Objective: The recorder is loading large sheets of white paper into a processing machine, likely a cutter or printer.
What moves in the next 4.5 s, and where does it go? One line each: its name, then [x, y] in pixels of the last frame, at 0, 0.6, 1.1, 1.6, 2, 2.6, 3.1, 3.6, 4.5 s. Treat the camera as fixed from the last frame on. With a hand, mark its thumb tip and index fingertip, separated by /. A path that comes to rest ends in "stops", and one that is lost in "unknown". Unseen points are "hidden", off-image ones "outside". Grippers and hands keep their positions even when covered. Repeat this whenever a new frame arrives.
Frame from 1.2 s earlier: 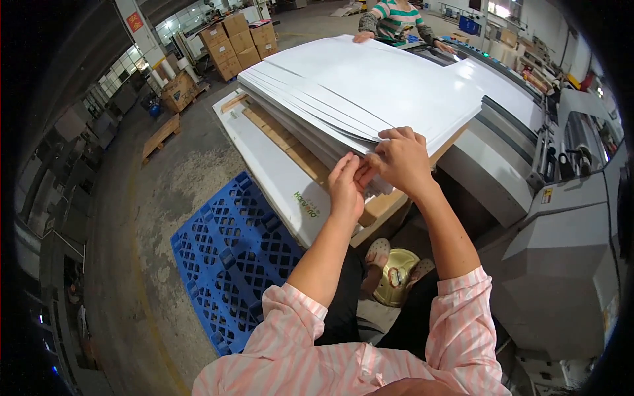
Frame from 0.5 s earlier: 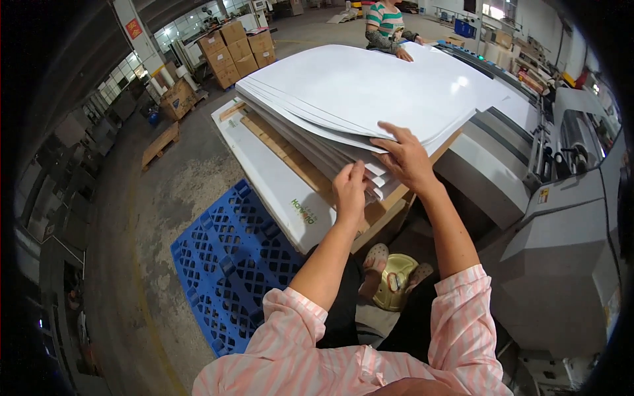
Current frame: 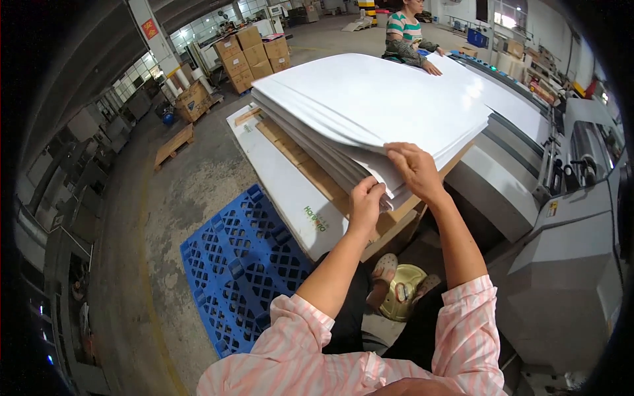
bunch of large white paper sheets: [371, 104] [375, 99] [372, 110] [372, 111] [371, 111] [371, 110] [369, 107] [423, 105] [426, 116]
left hand: [383, 184]/[385, 190] [385, 181]/[386, 171] [370, 175]/[357, 164] [372, 170]/[367, 166] [368, 170]/[364, 164] [372, 171]/[370, 167] [376, 179]/[384, 186] [368, 183]/[370, 180] [368, 175]/[366, 162]
right hand: [394, 154]/[391, 152] [401, 145]/[396, 146] [395, 167]/[390, 154] [402, 178]/[391, 163] [397, 174]/[395, 161] [397, 167]/[396, 157] [395, 167]/[391, 154] [404, 140]/[396, 141] [388, 139]/[386, 147]

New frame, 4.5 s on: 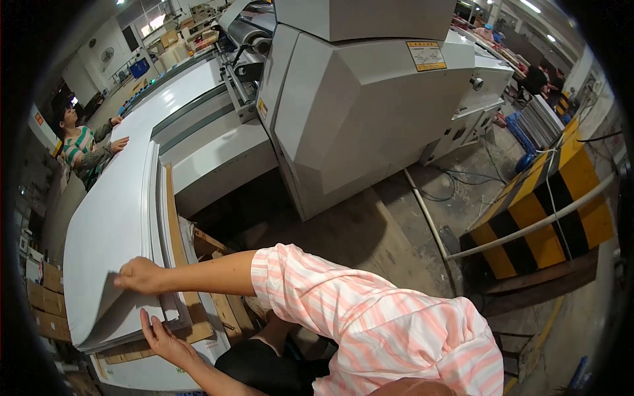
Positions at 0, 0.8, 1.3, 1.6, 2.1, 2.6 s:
right hand: [120, 287]/[129, 287] [143, 313]/[136, 313] [140, 325]/[139, 310] [141, 318]/[139, 305] [105, 291]/[116, 292] [138, 319]/[140, 309]

